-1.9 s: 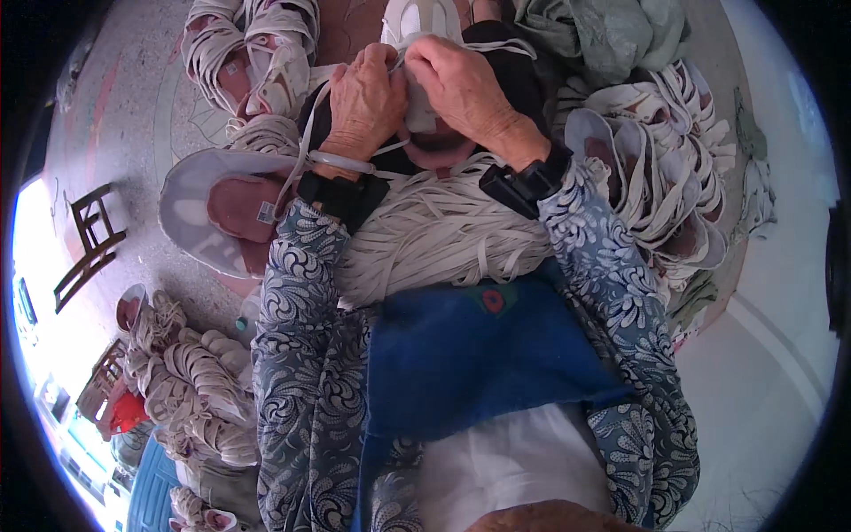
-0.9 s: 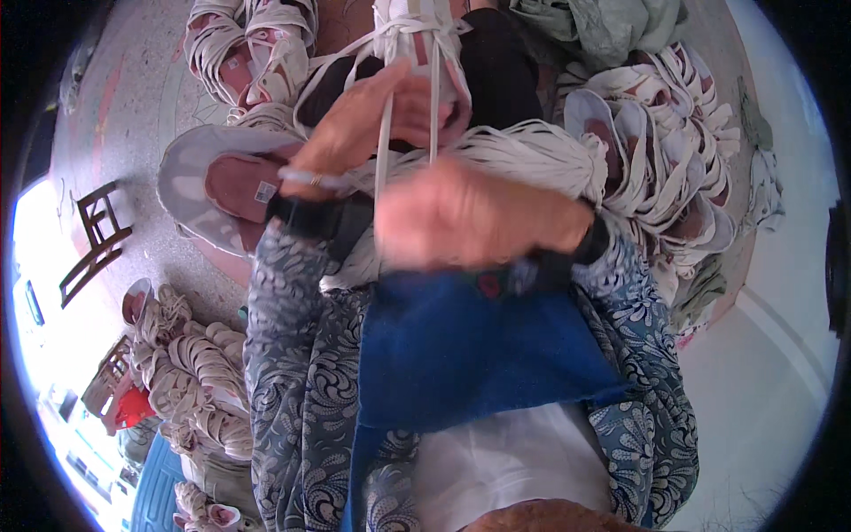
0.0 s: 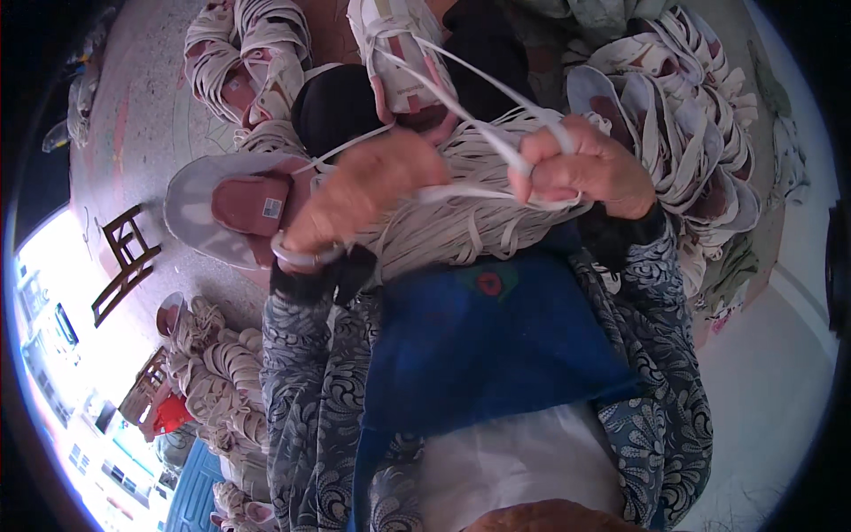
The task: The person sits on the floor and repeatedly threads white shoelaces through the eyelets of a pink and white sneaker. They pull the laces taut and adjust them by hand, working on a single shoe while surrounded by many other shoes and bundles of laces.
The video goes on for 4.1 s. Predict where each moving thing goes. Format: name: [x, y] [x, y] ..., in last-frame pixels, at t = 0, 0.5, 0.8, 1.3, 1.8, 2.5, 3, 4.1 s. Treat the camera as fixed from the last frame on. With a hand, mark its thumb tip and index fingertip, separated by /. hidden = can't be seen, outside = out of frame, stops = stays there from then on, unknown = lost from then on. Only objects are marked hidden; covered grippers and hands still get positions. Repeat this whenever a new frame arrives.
white shoelace: [499, 144] [416, 163] [399, 135] [407, 154] [423, 112] [444, 106] [391, 92] [352, 57]
left hand: [441, 173]/[443, 176] [405, 60]/[419, 69] [400, 79]/[407, 96] [370, 87]/[381, 110] [436, 110]/[436, 129] [366, 46]/[370, 53] [361, 64]/[371, 63] [139, 247]/[148, 240]
right hand: [527, 188]/[518, 208] [435, 260]/[442, 253] [436, 46]/[445, 45] [422, 29]/[438, 38] [402, 75]/[400, 81] [422, 61]/[407, 75] [377, 123]/[384, 127] [516, 29]/[518, 42]

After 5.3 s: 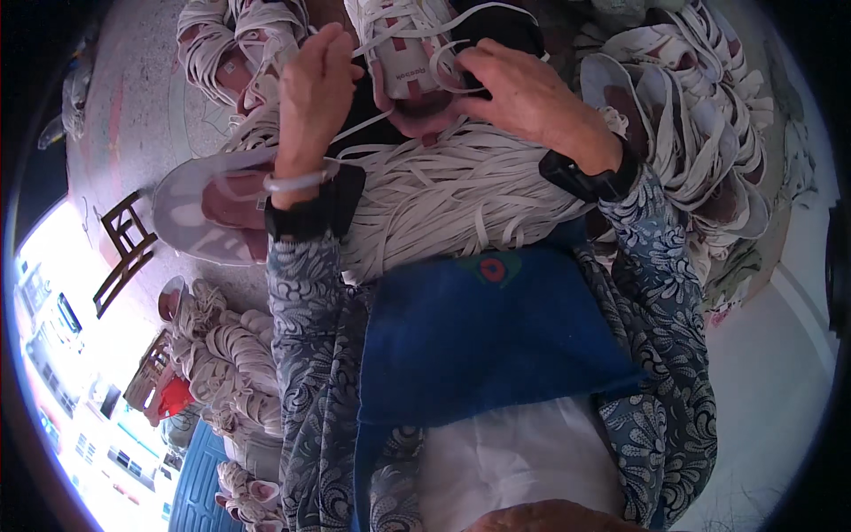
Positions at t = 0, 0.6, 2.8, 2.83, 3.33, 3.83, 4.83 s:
white shoelace: [428, 32] [434, 31] [403, 23] [403, 24] [400, 22] [399, 22] [406, 10]
left hand: [347, 36]/[347, 30] [359, 30]/[351, 29] [356, 42]/[354, 41] [356, 41]/[355, 40] [354, 34]/[361, 38] [358, 31]/[361, 37] [386, 61]/[373, 44]
right hand: [465, 88]/[473, 69] [529, 61]/[527, 49] [446, 24]/[462, 24] [446, 25]/[463, 24] [432, 13]/[458, 18] [433, 42]/[460, 17] [439, 31]/[438, 21]

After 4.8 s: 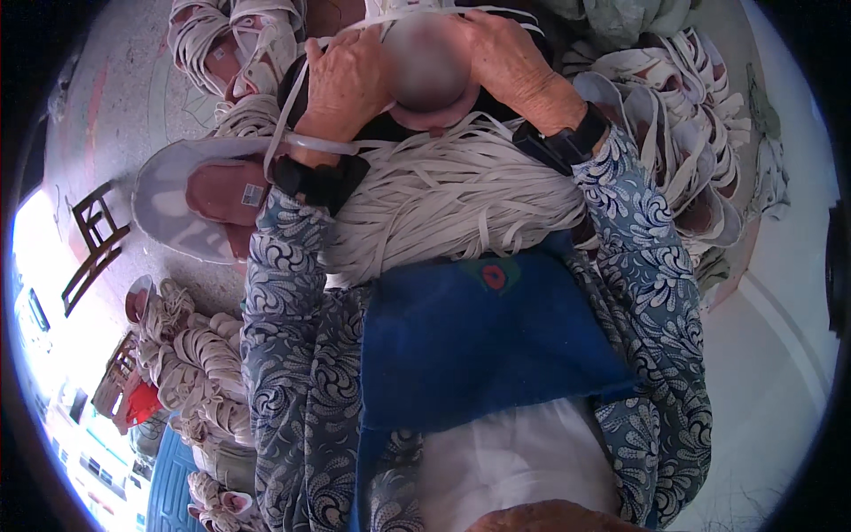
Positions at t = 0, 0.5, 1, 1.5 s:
white shoelace: [419, 11] [390, 14] [382, 18] [377, 25]
left hand: [389, 60]/[379, 41] [384, 40]/[369, 20] [374, 38]/[368, 27] [375, 35]/[369, 27]
right hand: [450, 35]/[450, 25] [412, 45]/[415, 37] [393, 43]/[399, 36] [381, 32]/[391, 25]

